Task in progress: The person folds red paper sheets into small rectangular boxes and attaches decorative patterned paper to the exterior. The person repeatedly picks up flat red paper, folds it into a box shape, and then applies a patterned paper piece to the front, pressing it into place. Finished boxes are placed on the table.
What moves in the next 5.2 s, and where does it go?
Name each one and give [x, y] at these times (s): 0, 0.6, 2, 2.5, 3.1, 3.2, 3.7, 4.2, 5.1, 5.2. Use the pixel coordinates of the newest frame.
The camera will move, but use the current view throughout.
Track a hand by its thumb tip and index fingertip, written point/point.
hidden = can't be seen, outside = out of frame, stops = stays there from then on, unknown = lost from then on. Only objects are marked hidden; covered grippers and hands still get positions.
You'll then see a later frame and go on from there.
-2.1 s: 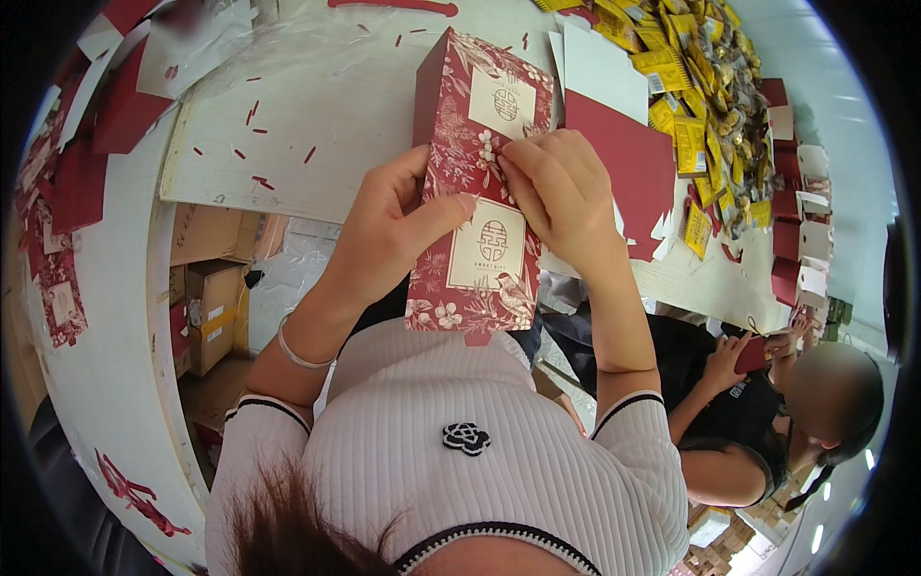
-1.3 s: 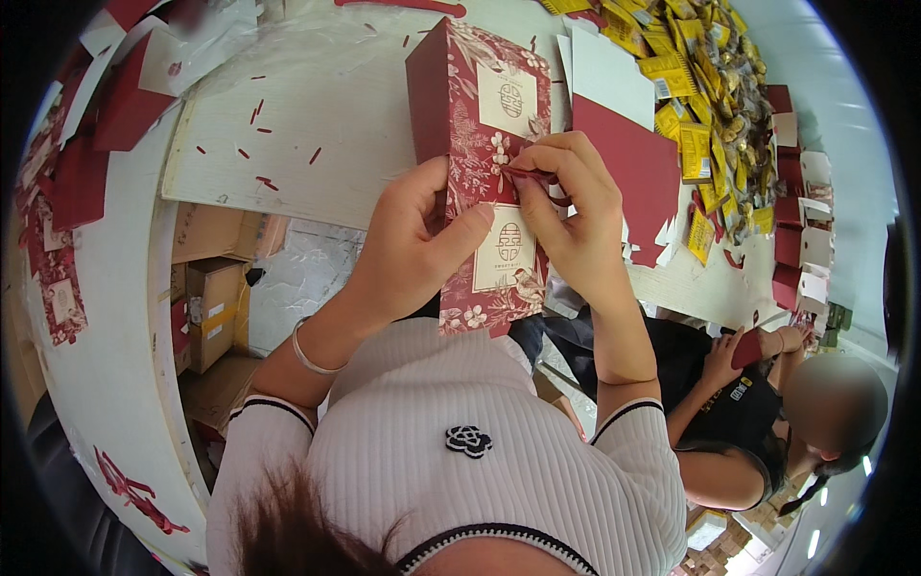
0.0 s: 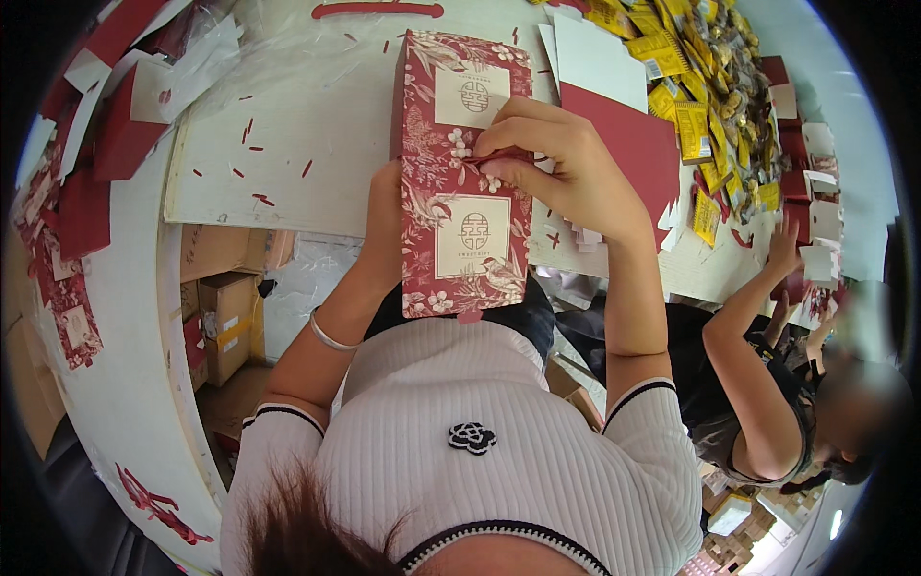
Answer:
red floral gift box: [463, 170] [464, 172] [311, 105] hidden hidden hidden hidden hidden hidden hidden
red floral gift box: [619, 122] [619, 122] [619, 122] [592, 134] [614, 84] [600, 75] [539, 154] [519, 211] [519, 230] [503, 229]
red handle strip: [497, 157] [497, 138] [319, 76] hidden hidden hidden hidden hidden hidden hidden
left hand: [444, 173]/[463, 171] [449, 171]/[465, 174] [274, 58]/[287, 42] [498, 150]/[501, 120] [600, 187]/[580, 46] [602, 181]/[564, 26] [541, 186]/[509, 78] [316, 207]/[405, 100] [474, 260]/[426, 93] [451, 242]/[415, 95]
right hand: [496, 162]/[488, 151] [479, 158]/[469, 152] [532, 213]/[514, 29] [655, 90]/[655, 83] [636, 60]/[643, 82] [626, 59]/[637, 83] [604, 125]/[645, 74] [554, 299]/[637, 243] [633, 317]/[624, 160] [635, 311]/[605, 164]

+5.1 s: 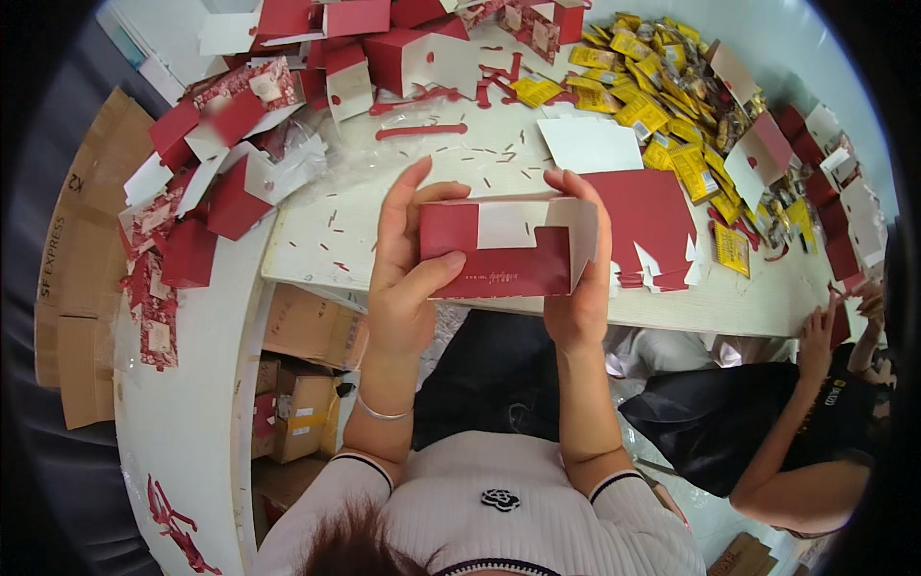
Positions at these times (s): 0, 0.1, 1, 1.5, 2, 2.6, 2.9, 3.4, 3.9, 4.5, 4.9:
red floral gift box: [504, 248] [496, 250] [506, 249] [510, 236] [452, 249] [498, 273] [500, 261] [499, 248] stops
red handle strip: [422, 130] [422, 130] [422, 130] [422, 130] [422, 130] [422, 130] [422, 130] [415, 101] [481, 280] [515, 321] [491, 317]
left hand: [464, 261]/[427, 164] [454, 258]/[423, 168] [476, 263]/[454, 213] [488, 326]/[485, 308] [318, 220]/[416, 218] [471, 274]/[494, 264] [464, 249]/[500, 249] [403, 263]/[438, 270] [409, 231]/[435, 203] [495, 315]/[479, 252] [462, 304]/[468, 265]
right hand: [597, 283]/[567, 179] [598, 278]/[555, 186] [528, 260]/[540, 215] [579, 235]/[569, 174] [531, 289]/[484, 255] [525, 300]/[506, 262] [501, 153]/[492, 122] [451, 111]/[451, 101] [527, 331]/[493, 313] [526, 333]/[527, 320] [502, 324]/[516, 315]

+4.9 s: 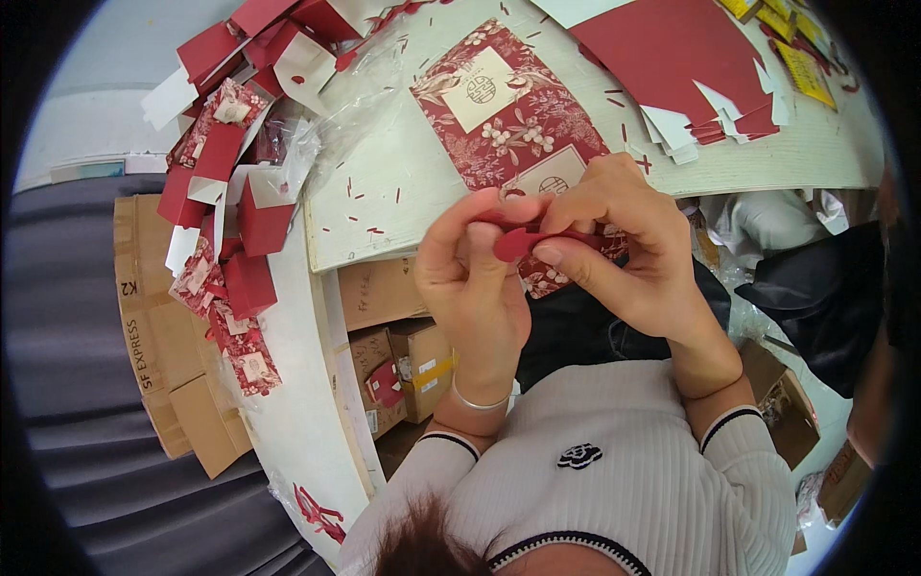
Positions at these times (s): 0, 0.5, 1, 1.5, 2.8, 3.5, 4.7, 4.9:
red floral gift box: [515, 141] [515, 141] [515, 141] [517, 150] [525, 158] [528, 166] outside outside
red floral gift box: [673, 58] [673, 58] [673, 58] [673, 58] [673, 58] [673, 58] outside [513, 42]
red handle strip: [530, 242] [538, 236] [553, 279] [528, 126] [533, 128] [511, 90] hidden hidden
left hand: [476, 244]/[469, 188] [533, 249]/[520, 206] [561, 298]/[529, 278] [488, 180]/[503, 167] [505, 172]/[509, 165] [478, 195]/[501, 199] [574, 155]/[466, 98] [609, 112]/[415, 51]
right hand: [545, 249]/[558, 232] [549, 233]/[553, 209] [563, 279]/[552, 260] [530, 131]/[520, 123] [538, 141]/[529, 111] [504, 115]/[504, 108] outside [410, 11]/[475, 13]

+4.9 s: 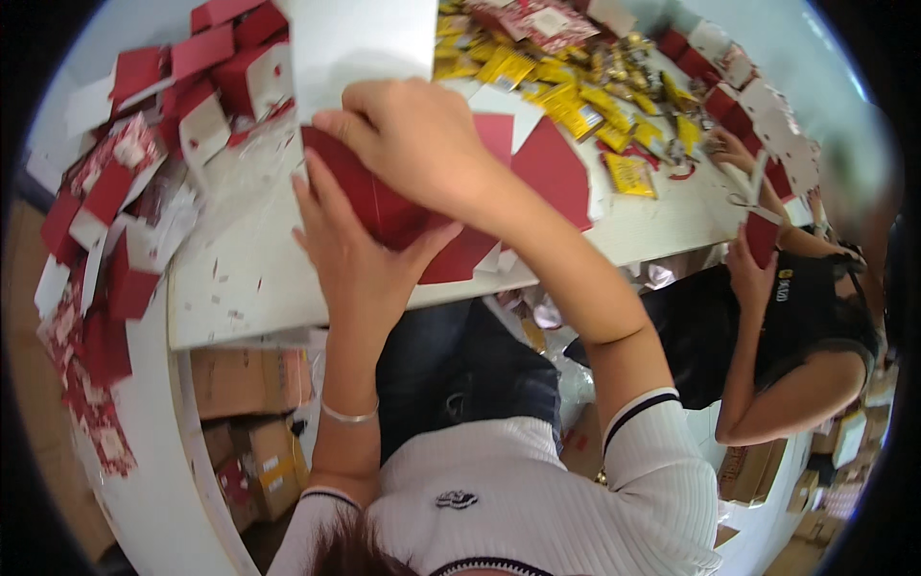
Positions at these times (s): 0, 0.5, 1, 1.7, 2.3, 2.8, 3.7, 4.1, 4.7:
red floral gift box: [396, 173] [310, 212] [384, 253] [383, 222] [358, 243] [316, 267] [382, 252] [392, 170] [365, 283]
left hand: [449, 225]/[314, 156] [284, 208]/[294, 186] [303, 224]/[330, 214] [339, 247]/[279, 180] [307, 250]/[276, 195] [273, 274]/[265, 256] [296, 313]/[270, 298] [239, 315]/[270, 282] [347, 302]/[348, 252]
right hand: [326, 124]/[368, 134] [448, 186]/[363, 137] [454, 284]/[357, 255] [400, 241]/[423, 131] [442, 234]/[404, 162] [344, 259]/[339, 226] [418, 227]/[424, 152] [432, 265]/[443, 137] [426, 267]/[373, 251]

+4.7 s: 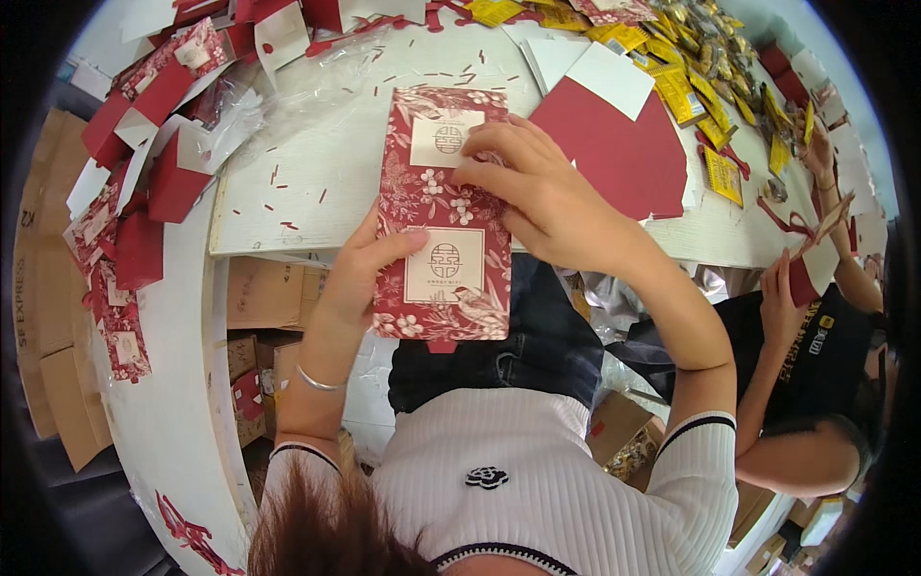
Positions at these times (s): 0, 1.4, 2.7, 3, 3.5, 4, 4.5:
red floral gift box: [443, 213] [451, 152] stops
red handle strip: hidden outside [565, 176] [570, 203] [517, 282] [498, 295] [485, 262]
left hand: [421, 230]/[427, 178] [348, 203]/[394, 200] [437, 228]/[429, 212] [446, 246]/[449, 219] [439, 254]/[462, 229] [480, 296]/[472, 260] [474, 277]/[465, 253]
right hand: [514, 210]/[462, 180] [493, 2]/[501, 6] [648, 220]/[635, 168] [631, 212]/[627, 184] [635, 254]/[582, 274] [496, 279]/[492, 300] [487, 274]/[502, 279]

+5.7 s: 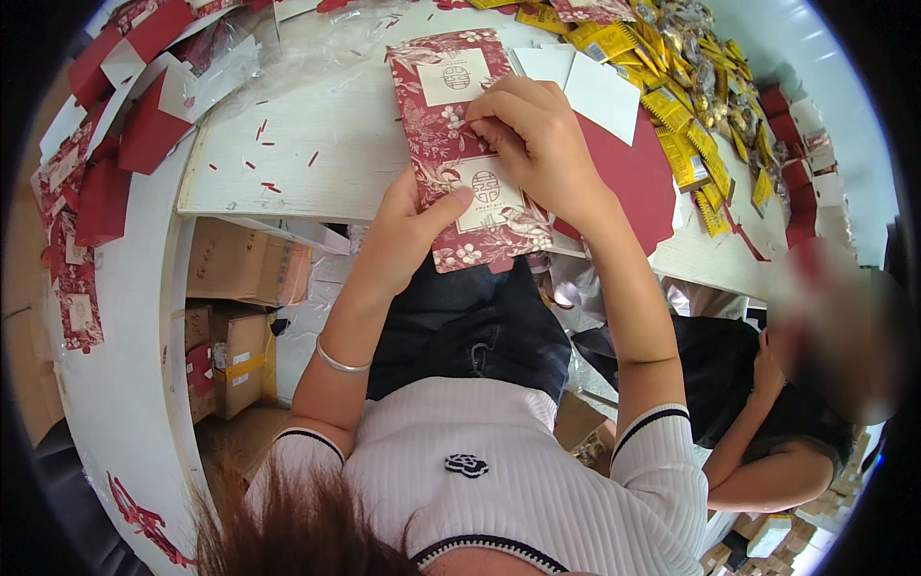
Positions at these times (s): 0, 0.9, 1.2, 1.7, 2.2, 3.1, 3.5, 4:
red floral gift box: [466, 147] [467, 180] [472, 172] [473, 172] [470, 175] outside stops
red handle strip: [482, 127] [480, 155] [481, 157] [524, 125] [506, 109] outside stops
left hand: [465, 188]/[465, 161] [468, 217]/[463, 172] [392, 183]/[437, 169] [438, 161]/[464, 158] [431, 166]/[419, 134] [319, 95]/[373, 83] [537, 226]/[547, 182] [563, 254]/[577, 201]
right hand: [485, 127]/[479, 119] [490, 164]/[487, 147] [486, 153]/[481, 145] [504, 143]/[508, 122] [487, 127]/[488, 114] [691, 47]/[675, 29] [626, 119]/[648, 63] unknown

